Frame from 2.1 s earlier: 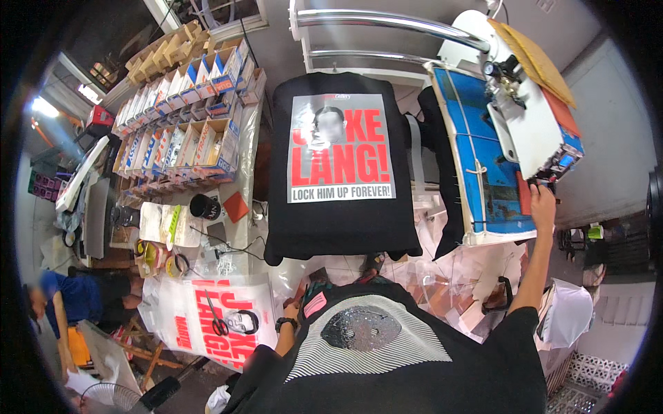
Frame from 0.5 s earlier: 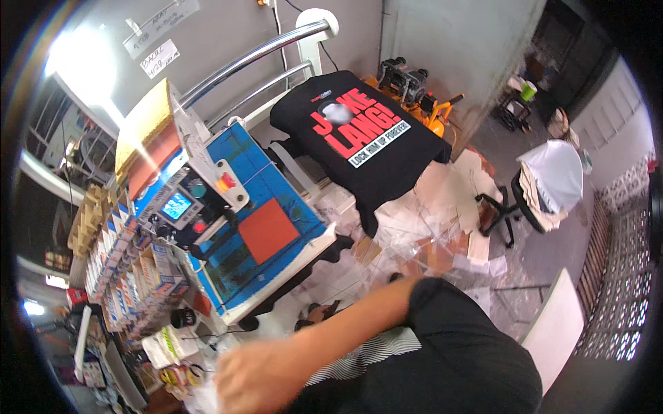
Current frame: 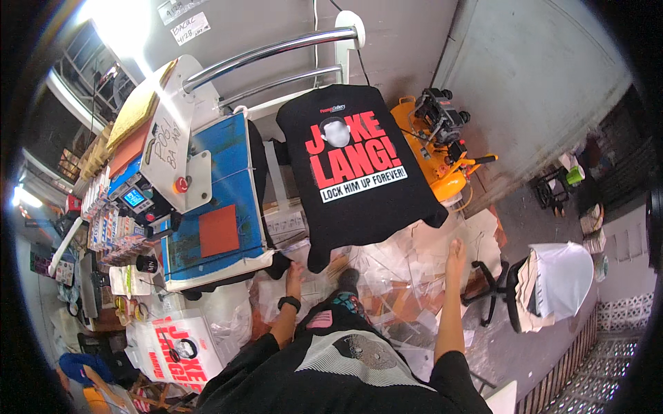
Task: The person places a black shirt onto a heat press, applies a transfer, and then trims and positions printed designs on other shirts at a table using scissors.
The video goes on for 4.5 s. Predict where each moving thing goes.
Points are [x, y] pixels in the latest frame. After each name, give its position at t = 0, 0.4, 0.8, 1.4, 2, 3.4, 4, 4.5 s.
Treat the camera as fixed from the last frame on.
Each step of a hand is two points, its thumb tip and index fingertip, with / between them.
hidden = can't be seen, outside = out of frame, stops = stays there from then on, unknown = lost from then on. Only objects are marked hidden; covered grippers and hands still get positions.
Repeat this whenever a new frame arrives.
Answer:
black printed T-shirt: [352, 160] [354, 174] [295, 17] [523, 399] outside outside outside outside
right hand: [450, 241]/[450, 242] [455, 219]/[451, 218] outside unknown

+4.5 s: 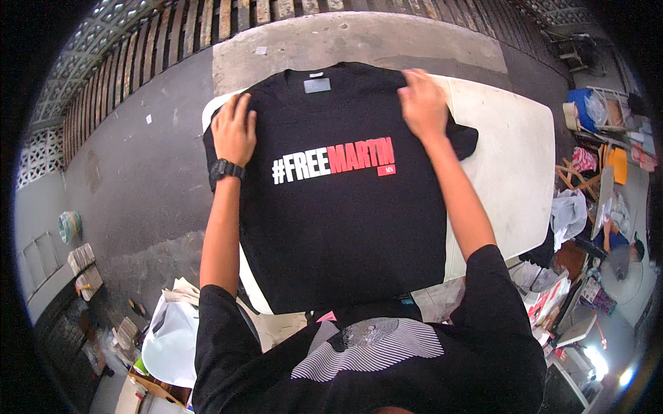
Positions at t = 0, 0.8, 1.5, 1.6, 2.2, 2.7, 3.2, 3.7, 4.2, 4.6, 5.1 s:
heat press head with blue plate: [482, 409] [482, 409] [482, 409] [482, 409] [482, 409] [481, 407] outside outside outside stops
black T-shirt with transfer film: [482, 377] [482, 377] [482, 377] [482, 377] [482, 377] [482, 377] [482, 377] [482, 392] [488, 397] outside outside
left hand: [243, 111]/[237, 94] [292, 288]/[272, 277] [408, 289]/[405, 282] [408, 278]/[404, 272] [474, 289]/[471, 282] [477, 312]/[474, 308] [502, 345]/[499, 341] [510, 350]/[508, 348] [517, 382]/[515, 381] [560, 377]/[560, 376] outside
right hand: [406, 88]/[413, 73] [409, 274]/[419, 257] [415, 339]/[413, 337] [424, 337]/[422, 334] [493, 408]/[495, 409] [498, 399]/[492, 399] outside outside [451, 378]/[444, 376] outside [521, 410]/[527, 407]

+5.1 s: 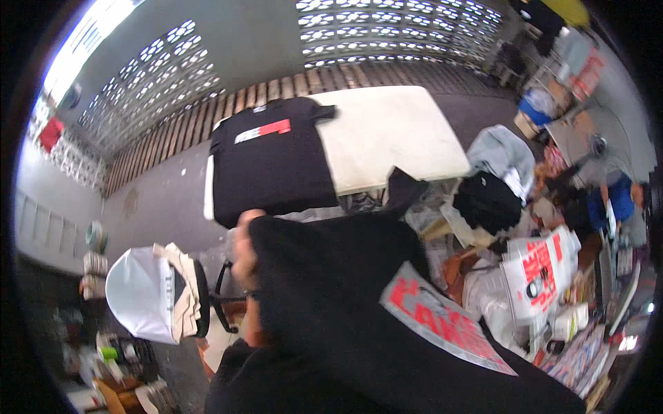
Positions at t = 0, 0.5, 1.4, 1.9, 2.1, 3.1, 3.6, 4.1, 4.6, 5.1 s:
black T-shirt with transfer film: [383, 305] [247, 79] [321, 100] [383, 52] [383, 120] [418, 117] [418, 117] [418, 117] [418, 117] hidden
plain black T-shirt: [487, 202] [487, 202] [487, 202] [487, 202] [487, 202] [474, 215] [481, 260] [456, 300] [491, 310] [515, 326]
left hand: [246, 233]/[259, 206] [141, 74]/[139, 62] [206, 49]/[206, 46] [251, 81]/[243, 67] [276, 181]/[269, 172] [467, 179]/[467, 187] [507, 225]/[508, 227] [521, 276]/[518, 292] [551, 304]/[549, 304] [582, 303]/[587, 305]
right hand: [575, 334]/[583, 324] [398, 20]/[402, 20] [449, 24]/[450, 21] [485, 49]/[486, 44] [451, 141]/[450, 137] [495, 202]/[486, 211] [503, 248]/[507, 263] [472, 306]/[473, 320] [480, 327]/[478, 335] [501, 369]/[488, 381]

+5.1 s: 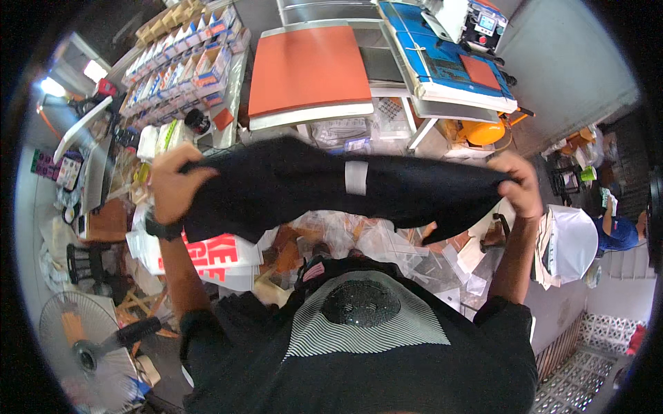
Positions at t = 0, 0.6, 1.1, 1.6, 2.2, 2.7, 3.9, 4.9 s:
plain black T-shirt: [337, 191] [335, 147] [288, 28] [303, 60] [312, 93] [312, 96] [304, 78] [292, 80]
left hand: [205, 167]/[196, 160] [176, 168]/[173, 171] [199, 28]/[192, 36] [245, 53]/[239, 59] [239, 161]/[255, 165] [218, 182]/[221, 185] [269, 68]/[266, 64] [228, 132]/[217, 136]
right hand: [503, 187]/[502, 176] [476, 127]/[480, 134] [391, 1]/[401, 4] [362, 34]/[370, 35] [398, 139]/[388, 149] [414, 148]/[414, 155] [338, 54]/[341, 51] [319, 61]/[311, 58]

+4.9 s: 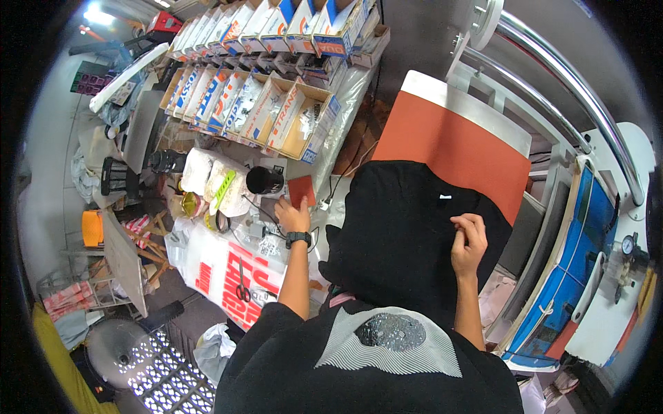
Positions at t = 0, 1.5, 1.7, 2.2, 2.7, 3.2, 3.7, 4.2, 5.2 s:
plain black T-shirt: [409, 238] [420, 248] stops
left hand: [305, 199]/[290, 195] [438, 178]/[435, 171] [436, 180]/[433, 171] [433, 182]/[435, 178] [431, 200]/[438, 177] [432, 181]/[438, 172] [414, 222]/[435, 184] [421, 223]/[434, 182] [431, 201]/[437, 184]
right hand: [459, 230]/[454, 220] [457, 187]/[456, 180] [455, 188]/[453, 181] [458, 195]/[456, 186] [450, 219]/[461, 189] [461, 196]/[460, 187] [454, 235]/[463, 194] [444, 222]/[467, 202] [455, 206]/[455, 195]

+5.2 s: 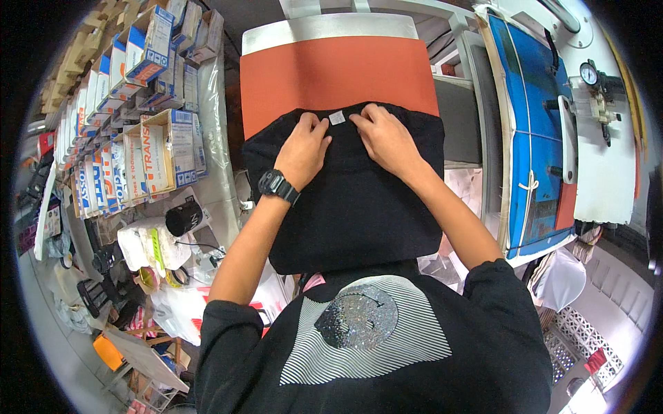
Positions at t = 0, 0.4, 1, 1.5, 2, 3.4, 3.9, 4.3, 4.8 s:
plain black T-shirt: [352, 197] [352, 198] [355, 196] [355, 195] [353, 191] [323, 191] stops
left hand: [331, 140]/[327, 119] [331, 166]/[322, 120] [330, 158]/[326, 113] [324, 159]/[315, 113] [323, 151]/[324, 115] [95, 209]/[96, 206] [124, 175]/[121, 167] [129, 153]/[130, 152] [118, 158]/[120, 157]
right hand: [360, 131]/[354, 120] [366, 158]/[359, 112] [369, 157]/[359, 113] [361, 159]/[341, 123] [363, 146]/[349, 107] [401, 151]/[401, 120] [396, 153]/[400, 128] [396, 155]/[398, 129] [391, 154]/[391, 129]

